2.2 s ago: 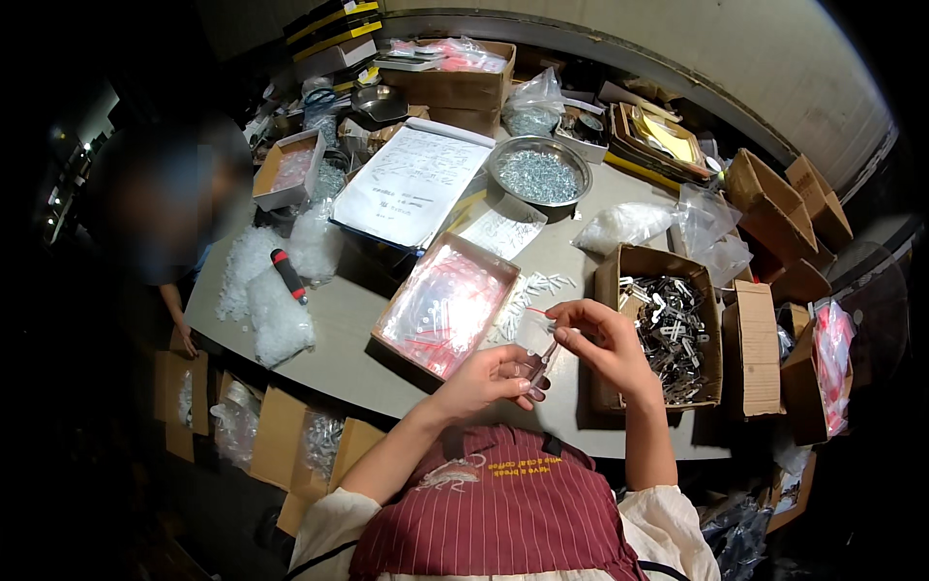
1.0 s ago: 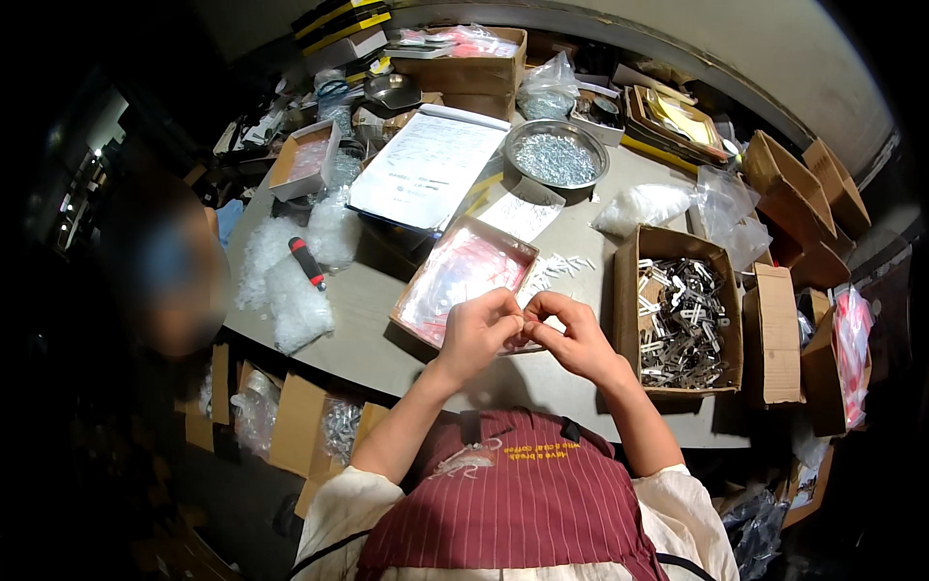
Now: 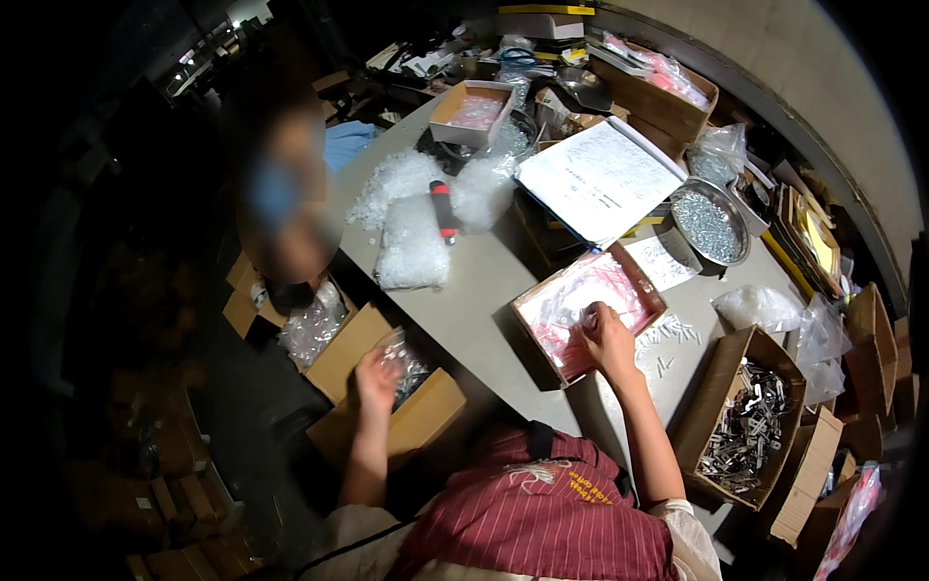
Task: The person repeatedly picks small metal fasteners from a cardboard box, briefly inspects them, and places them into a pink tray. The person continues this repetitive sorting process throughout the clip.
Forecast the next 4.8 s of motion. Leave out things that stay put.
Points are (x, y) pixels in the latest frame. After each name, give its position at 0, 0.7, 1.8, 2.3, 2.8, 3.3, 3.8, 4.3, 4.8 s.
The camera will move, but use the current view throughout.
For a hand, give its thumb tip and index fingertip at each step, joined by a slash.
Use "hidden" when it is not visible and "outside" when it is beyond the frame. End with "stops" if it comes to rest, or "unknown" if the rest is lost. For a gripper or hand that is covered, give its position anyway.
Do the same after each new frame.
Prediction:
small clear zip bag: (591, 314) (579, 368) (607, 394) (611, 399) (614, 402) (623, 408) (631, 413) (640, 417) (603, 404)
left hand: (381, 347)/(392, 343) (579, 370)/(580, 327) (601, 404)/(590, 388) (593, 403)/(606, 387) (613, 420)/(606, 403) (608, 421)/(605, 407) (608, 421)/(607, 407) (643, 432)/(646, 415) (615, 408)/(617, 399)
right hand: (579, 331)/(595, 311) (599, 384)/(607, 328) (618, 416)/(612, 388) (609, 447)/(594, 413) (658, 356)/(676, 338) (631, 377)/(630, 355) (657, 373)/(662, 361) (661, 401)/(660, 389) (746, 392)/(750, 378)

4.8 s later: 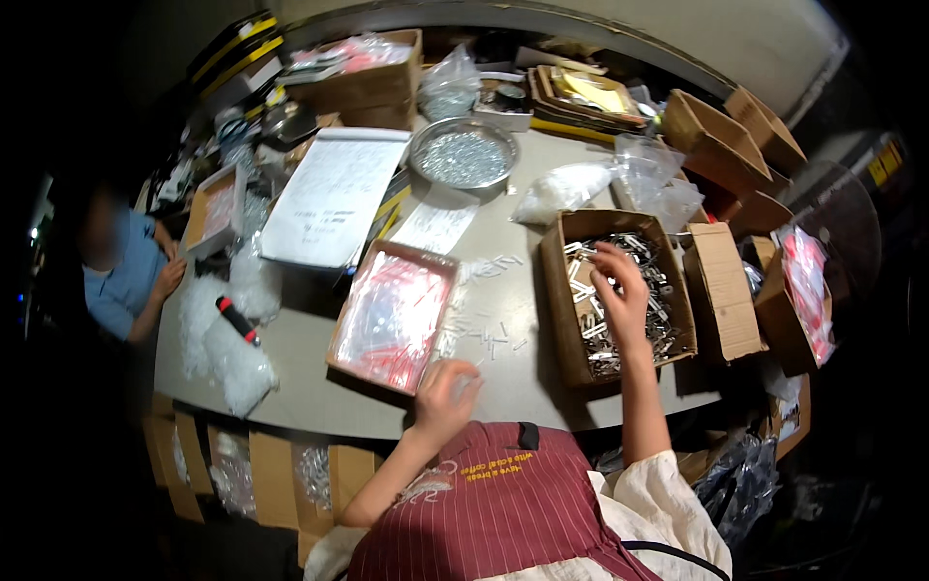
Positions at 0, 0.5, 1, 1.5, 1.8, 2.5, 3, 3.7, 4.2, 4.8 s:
small clear zip bag: (462, 385) (438, 389) (435, 392) (434, 391) (436, 389) (499, 362) (497, 375) (492, 346) (475, 375) (374, 405)
slotted metal bracket: hidden hidden hidden hidden hidden (513, 354) (497, 375) (499, 363) (479, 383) (369, 414)
left hand: (476, 380)/(470, 373) (453, 383)/(448, 377) (451, 387)/(446, 381) (450, 386)/(446, 380) (453, 385)/(448, 379) (528, 365)/(516, 350) (520, 373)/(510, 355) (470, 338)/(476, 327) (468, 360)/(464, 356) (344, 410)/(349, 409)
right hand: (593, 278)/(589, 263) (579, 262)/(584, 250) (570, 269)/(566, 263) (556, 270)/(560, 269) (568, 261)/(568, 256) (529, 341)/(526, 326) (511, 372)/(516, 359) (520, 335)/(520, 326) (480, 372)/(484, 356) (392, 393)/(392, 386)

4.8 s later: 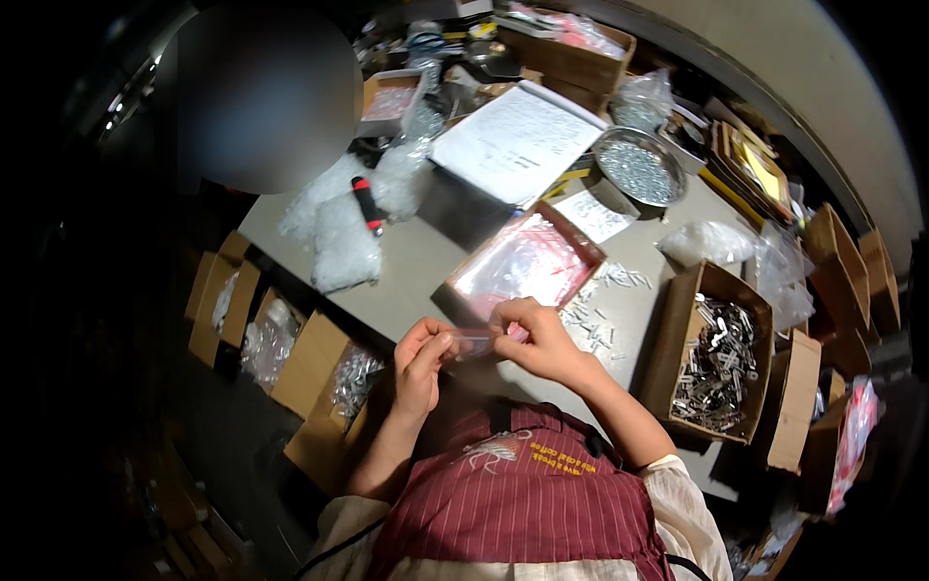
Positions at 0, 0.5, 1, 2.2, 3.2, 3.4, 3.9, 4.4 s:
small clear zip bag: (476, 343) (360, 355) hidden hidden hidden hidden hidden hidden
small clear zip bag: hidden hidden (527, 291) (566, 373) (559, 374) (558, 384) (562, 377) (570, 380)
slotted metal bracket: (467, 349) (360, 361) hidden hidden hidden hidden hidden hidden
left hand: (444, 333)/(449, 335) (336, 350)/(346, 346) (447, 311)/(449, 286) (578, 344)/(565, 342) (558, 377)/(560, 364) (566, 391)/(565, 371) (569, 385)/(571, 365) (575, 387)/(582, 367)
right hand: (501, 340)/(503, 334) (528, 306)/(523, 281) (538, 293)/(525, 294) (582, 380)/(585, 336) (604, 382)/(600, 360) (622, 365)/(629, 352) (610, 337)/(620, 341) (597, 397)/(593, 373)

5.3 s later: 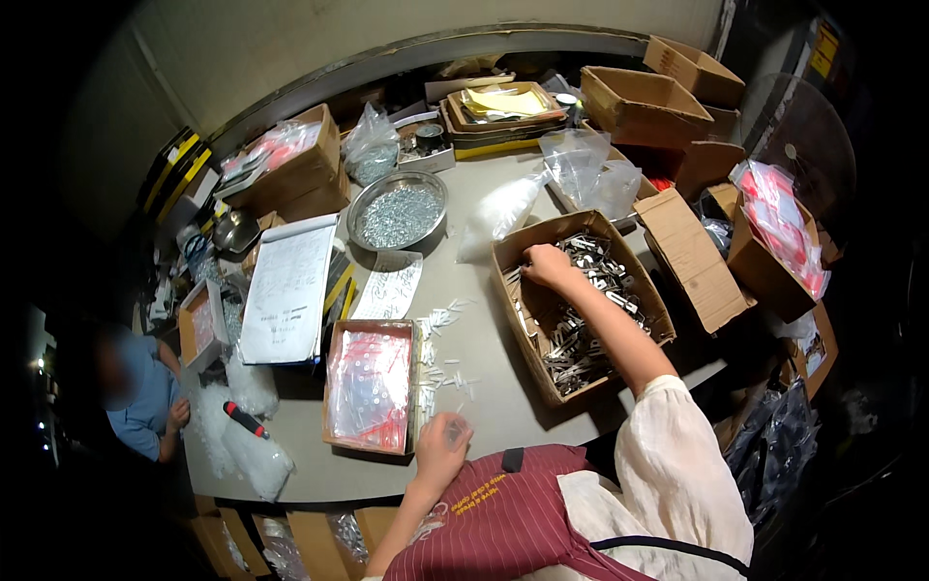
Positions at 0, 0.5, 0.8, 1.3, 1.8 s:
small clear zip bag: (453, 433) (442, 441) (437, 443) stops
left hand: (468, 432)/(459, 426) (460, 436)/(449, 433) (455, 435)/(444, 431) stops
right hand: (524, 270)/(526, 257) (528, 278)/(525, 270) (520, 284)/(515, 277) (529, 280)/(525, 276) (540, 273)/(533, 268)

